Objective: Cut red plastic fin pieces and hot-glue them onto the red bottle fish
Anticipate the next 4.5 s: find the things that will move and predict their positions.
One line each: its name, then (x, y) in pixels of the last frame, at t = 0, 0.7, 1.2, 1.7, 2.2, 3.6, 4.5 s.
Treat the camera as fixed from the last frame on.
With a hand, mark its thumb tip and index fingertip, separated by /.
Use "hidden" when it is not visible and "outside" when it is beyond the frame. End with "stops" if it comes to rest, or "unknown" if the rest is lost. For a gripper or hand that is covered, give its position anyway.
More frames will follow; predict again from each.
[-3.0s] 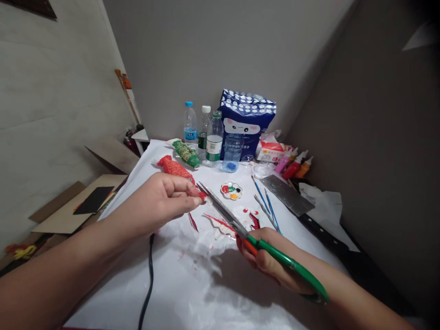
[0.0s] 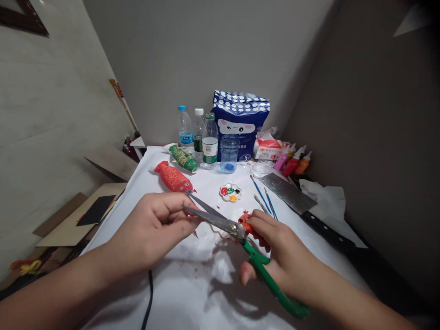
green and red handled scissors: (243, 238) (261, 230) (274, 220) (265, 202) (261, 194) (271, 205) (274, 206)
small red plastic fin piece: (195, 212) (212, 220) (232, 232) (247, 216) (254, 208) (254, 220) (253, 223)
left hand: (202, 217)/(205, 226) (214, 222)/(209, 233) (233, 236)/(227, 243) (219, 242)/(225, 240) (207, 216)/(211, 214) (215, 215)/(215, 215) (216, 231)/(222, 231)
right hand: (231, 273)/(245, 246) (236, 254)/(245, 246) (240, 239)/(249, 234) unknown

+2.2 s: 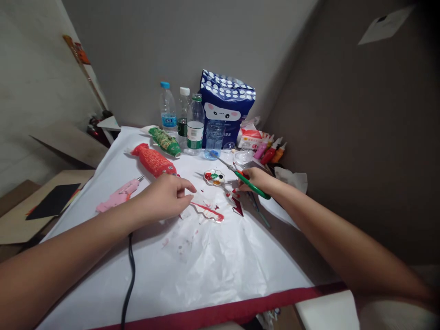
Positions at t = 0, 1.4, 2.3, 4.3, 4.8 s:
green and red handled scissors: (242, 178) (251, 184) (254, 185) (241, 209) (240, 215)
small red plastic fin piece: (235, 191) (235, 198) (235, 200) (210, 165) (221, 175)
left hand: (192, 195)/(195, 194) (200, 196)/(199, 196) (201, 208)/(207, 210) (213, 176)/(209, 184) (225, 187)/(222, 204)
right hand: (236, 181)/(236, 179) (241, 200)/(244, 194) (237, 202)/(239, 194) (263, 224)/(231, 232) (266, 225)/(221, 239)

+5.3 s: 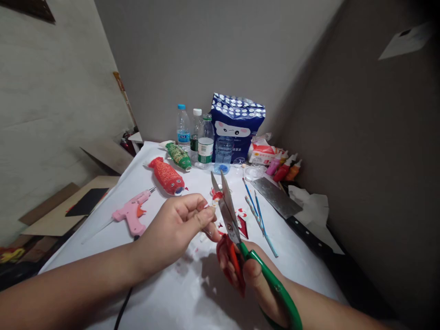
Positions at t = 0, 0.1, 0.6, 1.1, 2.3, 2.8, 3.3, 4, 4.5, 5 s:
green and red handled scissors: (237, 242) (237, 238) (239, 233) (238, 232) (241, 228) (242, 232) (239, 236) (234, 242) stops
small red plastic fin piece: (217, 197) (216, 197) (216, 199) (214, 196) (218, 193) (214, 197) (211, 198) (205, 200) (203, 202) (208, 210)
left hand: (218, 209)/(212, 226) (218, 209)/(211, 226) (216, 208)/(208, 226) (211, 210)/(201, 227) (206, 199)/(212, 209) (197, 196)/(202, 211) (196, 199)/(202, 205) (198, 191)/(194, 203) (196, 193)/(192, 207) (206, 199)/(203, 210)
right hand: (254, 261)/(227, 271) (259, 263)/(228, 264) (261, 248)/(236, 263) (265, 259)/(233, 263) (269, 234)/(228, 268) (269, 251)/(249, 266) unknown

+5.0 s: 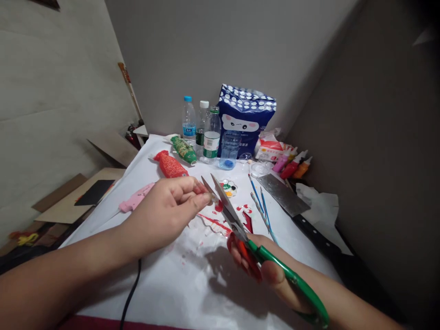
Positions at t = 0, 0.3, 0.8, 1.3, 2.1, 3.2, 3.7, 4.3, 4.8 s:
left hand: (214, 193)/(211, 204) (213, 191)/(205, 204) (219, 193)/(208, 209) (216, 194)/(208, 210) (221, 201)/(213, 214) (217, 196)/(209, 210) (217, 198)/(207, 215) (215, 200)/(205, 215) (217, 199)/(204, 217)
right hand: (271, 266)/(245, 269) (275, 260)/(253, 269) (264, 261)/(243, 272) (256, 264)/(247, 270) (268, 265)/(234, 264) (286, 265)/(231, 278) (269, 265)/(235, 266) (263, 259)/(250, 266) (265, 257)/(259, 261)

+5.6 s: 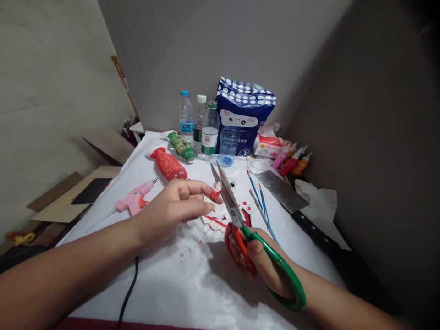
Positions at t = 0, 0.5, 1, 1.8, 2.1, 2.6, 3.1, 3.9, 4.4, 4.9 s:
green and red handled scissors: (241, 226) (242, 230) (246, 229) (248, 229) (249, 231) (255, 227) (250, 226) (247, 228) stops
small red plastic fin piece: (216, 193) (217, 195) (214, 196) (215, 200) (215, 202) (212, 201) (208, 185) (208, 183) (204, 185) (203, 189)
left hand: (218, 205)/(221, 201) (218, 195)/(219, 206) (215, 198)/(204, 214) (215, 205)/(201, 217) (215, 207)/(202, 218) (209, 203)/(198, 214) (205, 191)/(207, 193) (207, 191)/(206, 190) (206, 186)/(202, 191) (202, 188)/(202, 194)
right hand: (255, 244)/(244, 262) (256, 251)/(243, 260) (283, 261)/(242, 259) (282, 257)/(252, 262) (281, 257)/(252, 260) (282, 255)/(264, 252) (273, 244)/(255, 253) unknown

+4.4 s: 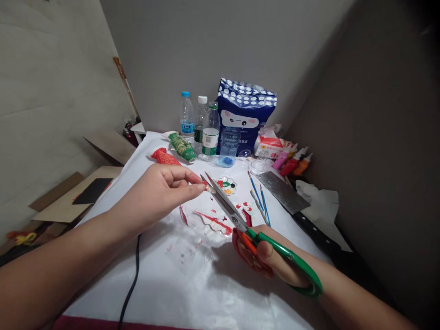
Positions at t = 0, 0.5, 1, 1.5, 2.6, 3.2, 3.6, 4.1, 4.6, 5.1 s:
green and red handled scissors: (246, 229) (247, 230) (243, 233) (242, 234) (239, 233) (241, 232) (244, 232) (239, 234) stops
left hand: (207, 186)/(203, 191) (202, 188)/(202, 193) (207, 187)/(203, 194) (204, 191)/(196, 201) (206, 195)/(197, 205) (209, 194)/(201, 202) (207, 190)/(202, 200) (207, 192)/(196, 201) (205, 196)/(194, 203) (208, 193)/(197, 201)
right hand: (263, 247)/(258, 262) (269, 244)/(260, 273) (259, 249)/(258, 270) (254, 251)/(253, 264) (257, 256)/(249, 262) (258, 254)/(249, 265) (260, 250)/(255, 262) (273, 247)/(249, 276) (268, 255)/(247, 281) (279, 259)/(242, 265)

